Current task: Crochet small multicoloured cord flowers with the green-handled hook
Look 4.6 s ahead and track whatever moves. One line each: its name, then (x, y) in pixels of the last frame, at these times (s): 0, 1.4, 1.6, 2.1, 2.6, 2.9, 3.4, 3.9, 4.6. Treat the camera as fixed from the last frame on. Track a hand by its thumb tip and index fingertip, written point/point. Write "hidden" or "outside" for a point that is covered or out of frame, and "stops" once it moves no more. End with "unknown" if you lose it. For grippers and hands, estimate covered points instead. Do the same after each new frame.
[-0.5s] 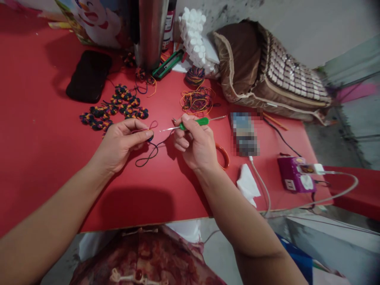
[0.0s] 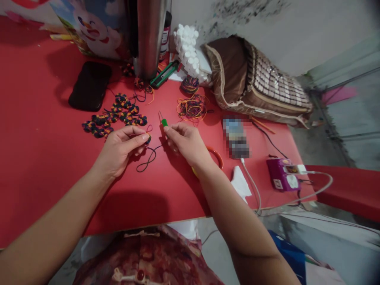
green-handled crochet hook: (166, 127) (154, 105) stops
multicoloured cord flower in progress: (148, 139) (152, 143) (152, 146) (155, 142) (154, 142) (158, 140) (154, 142) (156, 142) (157, 141)
left hand: (153, 139)/(144, 138) (150, 133)/(152, 135) (148, 133)/(151, 133) (144, 131)/(143, 140) (131, 125)/(132, 134) (133, 116)/(138, 121) (147, 137)/(154, 141) (148, 140)/(153, 145) (148, 142)/(149, 147)
right hand: (158, 124)/(165, 134) (152, 135)/(155, 138) (150, 138)/(155, 141) (151, 132)/(158, 142) (149, 132)/(157, 141) (151, 130)/(162, 140) (148, 134)/(158, 140) (149, 134)/(158, 138) (151, 133)/(160, 140)

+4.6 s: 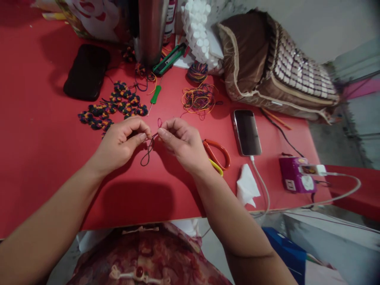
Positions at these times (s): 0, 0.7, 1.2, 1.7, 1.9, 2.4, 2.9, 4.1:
multicoloured cord flower in progress: (157, 134) (159, 134) (159, 132) (154, 133) (155, 129) (156, 133) (154, 130) (151, 139)
left hand: (148, 135)/(149, 141) (136, 130)/(139, 134) (157, 135)/(149, 142) (149, 129)/(149, 135) (143, 123)/(142, 125) (150, 135)/(152, 140) (156, 131)/(154, 132) (158, 144)/(146, 142)
right hand: (151, 124)/(161, 133) (152, 126)/(163, 134) (154, 124)/(162, 130) (150, 135)/(157, 129) (153, 133)/(156, 125) (154, 130)/(163, 131) (152, 127)/(162, 128) (145, 142)/(153, 142)

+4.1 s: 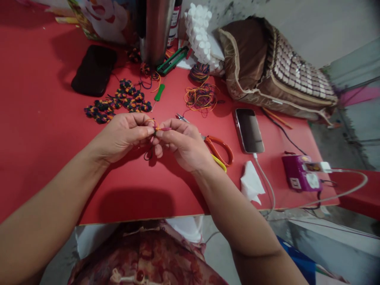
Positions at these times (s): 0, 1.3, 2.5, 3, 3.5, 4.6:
multicoloured cord flower in progress: (156, 130) (158, 128) (87, 111) (120, 83) (138, 73) (137, 90)
left hand: (163, 134)/(151, 133) (162, 133)/(153, 129) outside/(309, 262) unknown
right hand: (150, 131)/(158, 133) (157, 121)/(161, 126) (83, 99)/(86, 104) (136, 92)/(127, 87) (145, 68)/(135, 69) (133, 93)/(138, 91)

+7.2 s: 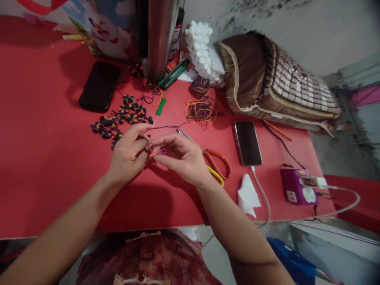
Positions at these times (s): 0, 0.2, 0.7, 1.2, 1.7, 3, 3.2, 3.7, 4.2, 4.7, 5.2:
multicoloured cord flower in progress: (153, 156) (153, 151) (164, 146) (166, 144) (163, 147) (171, 143) (173, 150) (159, 157) (168, 142) (161, 144) (150, 141)
left hand: (149, 145)/(149, 153) (153, 149)/(157, 152) (131, 125)/(138, 136) (158, 141)/(160, 140) (158, 149)/(155, 148) (149, 133)/(147, 136) (154, 135)/(157, 138) (156, 135)/(162, 148) (153, 141)/(155, 152) (165, 146)/(160, 132) (156, 142)/(149, 128)
right hand: (150, 158)/(153, 145) (151, 154)/(156, 141) (162, 146)/(168, 134) (164, 145)/(169, 134) (160, 148)/(164, 138) (168, 146)/(172, 139) (171, 150)/(175, 143) (159, 157)/(162, 152) (167, 143)/(171, 138) (154, 145)/(163, 137) (157, 139)/(165, 133)

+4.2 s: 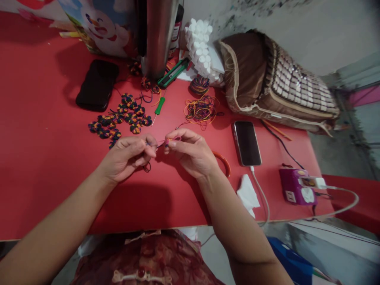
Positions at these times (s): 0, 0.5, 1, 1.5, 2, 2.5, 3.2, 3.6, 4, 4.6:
green-handled crochet hook: (160, 106) (160, 106) (160, 106) (166, 102) (198, 119) (195, 146) (177, 150) (171, 152) (174, 150) (176, 149)
multicoloured cord flower in progress: (167, 142) (160, 144) (149, 141) (146, 136) (146, 134) (143, 136) (148, 135) (152, 138) (156, 144) (154, 142)
left hand: (151, 142)/(154, 152) (164, 146)/(159, 132) (155, 142)/(148, 128) (150, 137)/(146, 124) (150, 134)/(145, 123) (149, 135)/(144, 122) (153, 136)/(143, 119) (156, 139)/(146, 117) (158, 142)/(141, 107) (163, 145)/(144, 111)
right hand: (166, 144)/(170, 138) (153, 145)/(162, 138) (156, 139)/(164, 133) (162, 108)/(164, 107) (177, 115)/(191, 119) (183, 129)/(185, 136) (166, 139)/(163, 136) (158, 146)/(154, 139) (158, 143)/(161, 136) (159, 141)/(164, 139)

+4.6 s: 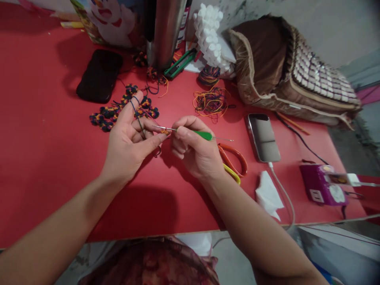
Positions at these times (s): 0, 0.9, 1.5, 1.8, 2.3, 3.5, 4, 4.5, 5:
green-handled crochet hook: (196, 135) (197, 138) (204, 136) (206, 136) (207, 135) (209, 135) (209, 136) (206, 139) (194, 149)
left hand: (175, 135)/(152, 97) (167, 131)/(156, 99) (168, 136)/(160, 100) (166, 134)/(159, 98) (165, 133)/(155, 95) (163, 128)/(147, 87) (163, 128)/(150, 88) (163, 129)/(151, 90) (170, 130)/(154, 93)
right hand: (173, 127)/(177, 128) (172, 132)/(163, 127) (180, 126)/(175, 130) (181, 125)/(177, 129) (187, 118)/(179, 131) (183, 121)/(176, 129) (183, 121)/(177, 131) (177, 124)/(174, 135) (164, 140)/(160, 145)

